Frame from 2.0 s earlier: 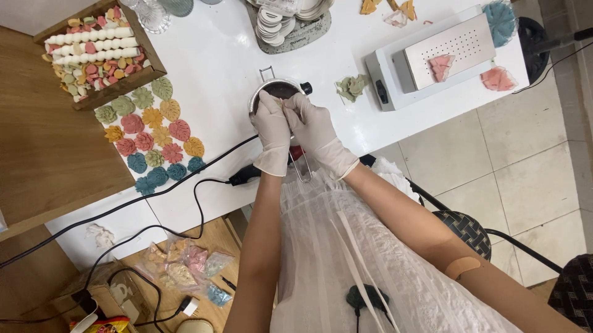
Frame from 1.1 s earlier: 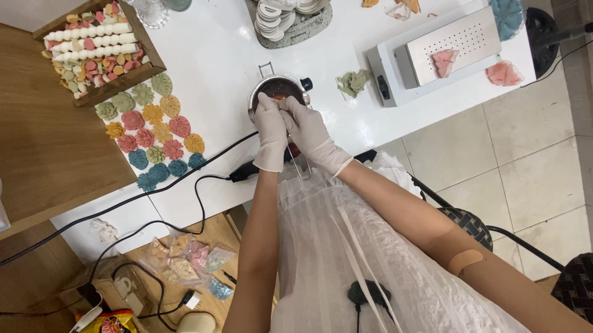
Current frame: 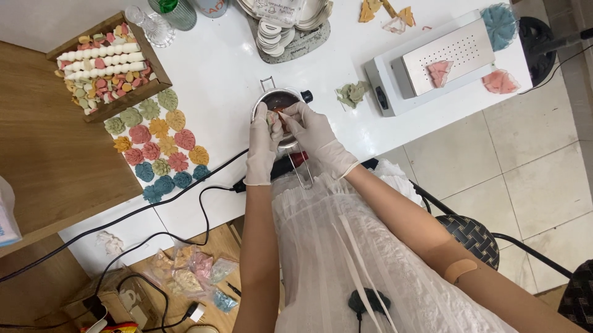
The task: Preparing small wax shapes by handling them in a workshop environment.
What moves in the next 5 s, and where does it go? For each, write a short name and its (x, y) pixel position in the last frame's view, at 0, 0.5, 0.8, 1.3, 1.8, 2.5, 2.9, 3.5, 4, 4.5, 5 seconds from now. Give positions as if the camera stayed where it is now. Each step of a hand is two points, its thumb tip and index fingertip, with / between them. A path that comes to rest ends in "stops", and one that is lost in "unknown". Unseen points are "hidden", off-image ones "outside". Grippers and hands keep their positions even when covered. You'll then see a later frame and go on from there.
left hand: (261, 104)/(271, 123) (258, 108)/(272, 115) (259, 102)/(275, 104) (254, 101)/(272, 118) (258, 98)/(277, 105) (263, 96)/(279, 109) (263, 99)/(281, 116) (262, 102)/(282, 117) (265, 103)/(281, 116) stops

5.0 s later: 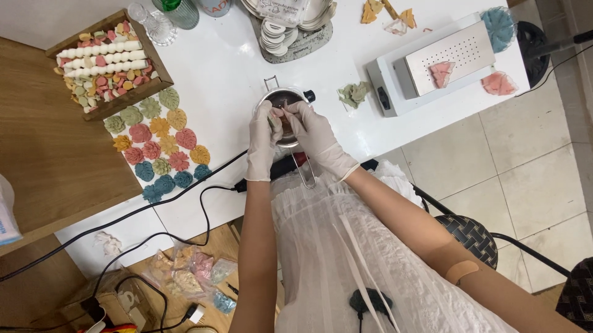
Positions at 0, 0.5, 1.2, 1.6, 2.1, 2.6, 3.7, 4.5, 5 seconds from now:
right hand: (289, 117)/(289, 110) (289, 119)/(287, 110) (294, 114)/(291, 113) (293, 114)/(294, 112) (295, 116)/(293, 111) (290, 123)/(290, 113) (286, 127)/(286, 123) (282, 125)/(279, 116) (290, 120)/(291, 116)

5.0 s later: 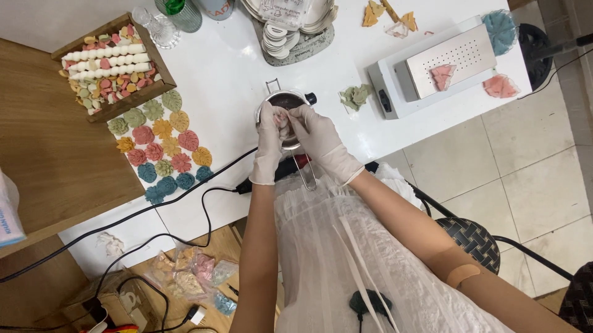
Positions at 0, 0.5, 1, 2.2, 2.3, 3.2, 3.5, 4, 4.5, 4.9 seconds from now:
left hand: (267, 102)/(279, 119) (276, 116)/(278, 108) (275, 113)/(282, 105) (263, 101)/(281, 116) (264, 100)/(282, 115) (262, 102)/(278, 115) (260, 102)/(279, 115) (276, 110)/(285, 106) (263, 110)/(279, 108) (256, 106)/(273, 112)
right hand: (291, 119)/(291, 116) (292, 123)/(291, 116) (294, 122)/(295, 119) (290, 126)/(291, 122) (291, 126)/(290, 120) (287, 132)/(290, 128) (286, 130)/(288, 124) (290, 123)/(292, 119) stops

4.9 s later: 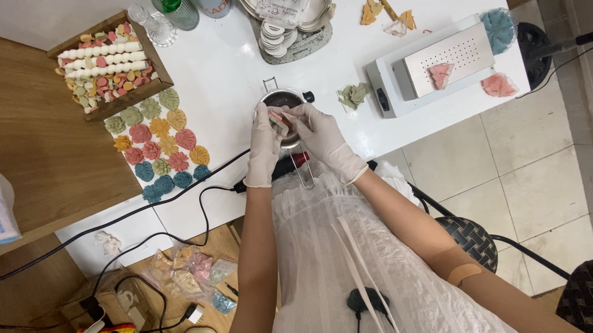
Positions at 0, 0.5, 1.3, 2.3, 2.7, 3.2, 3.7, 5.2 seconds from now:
left hand: (259, 104)/(276, 110) (260, 108)/(274, 121) (262, 106)/(282, 119) (270, 108)/(287, 118) (277, 111)/(285, 118) (266, 112)/(277, 121) (268, 118)/(273, 127) (259, 115)/(271, 123)
right hand: (294, 120)/(292, 114) (287, 129)/(285, 124) (289, 134)/(285, 127) (290, 129)/(290, 123) (290, 125)/(289, 118) (290, 122)/(285, 114) (288, 123)/(287, 116) (275, 135)/(269, 126)

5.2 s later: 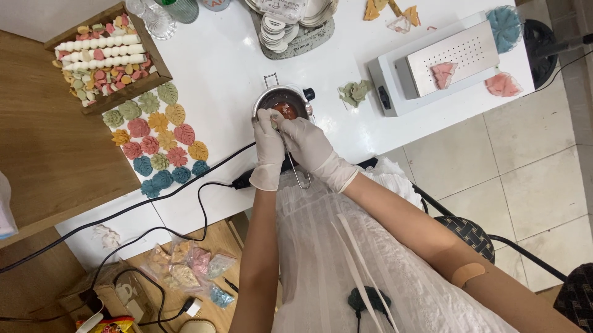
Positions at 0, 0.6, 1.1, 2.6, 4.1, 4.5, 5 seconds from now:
small pink and green wax shape: (274, 123) (272, 123) (276, 120) (276, 123) (289, 127) (284, 124) (292, 123)
thin carving tool with yellow-brown handle: hidden hidden hidden (296, 123) (299, 121) (297, 115) (316, 135)
left hand: (266, 111)/(277, 120) (266, 111)/(278, 118) (262, 107)/(283, 115) (268, 116)/(289, 112) (279, 119)/(292, 128) (276, 110)/(291, 120) (302, 125)/(304, 115)
right hand: (283, 132)/(277, 122) (282, 132)/(279, 124) (287, 133)/(284, 126) (296, 126)/(296, 124) (299, 124)/(299, 116) (298, 119)/(304, 116) (309, 122)/(315, 114)

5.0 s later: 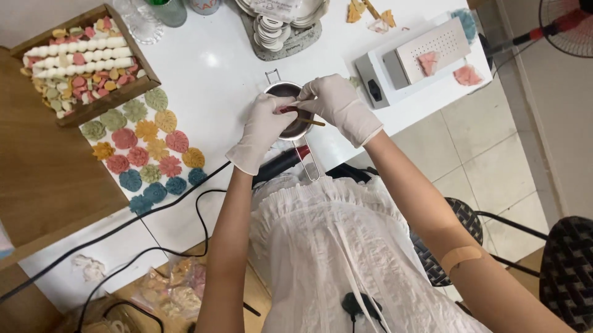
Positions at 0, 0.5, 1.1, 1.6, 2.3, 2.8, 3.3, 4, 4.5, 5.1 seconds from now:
small pink and green wax shape: (281, 110) (276, 113) (271, 105) (281, 103) (291, 103) (295, 99) (296, 101) stops
thin carving tool with yellow-brown handle: (308, 120) (302, 119) (309, 114) (307, 112) (309, 106) (308, 105) hidden hidden hidden hidden
left hand: (292, 112)/(293, 101) (285, 121)/(283, 115) (283, 108)/(282, 96) (271, 93)/(288, 94) (287, 104)/(293, 99) (289, 100)/(293, 92) (287, 100)/(294, 96) stops
right hand: (299, 108)/(305, 99) (296, 115)/(301, 104) (307, 103)/(311, 99) (309, 99)/(307, 84) (307, 100)/(304, 87) (308, 97)/(304, 89) (306, 100)/(303, 92) (305, 104)/(302, 102) (305, 105)/(303, 103) (301, 106)/(298, 102)

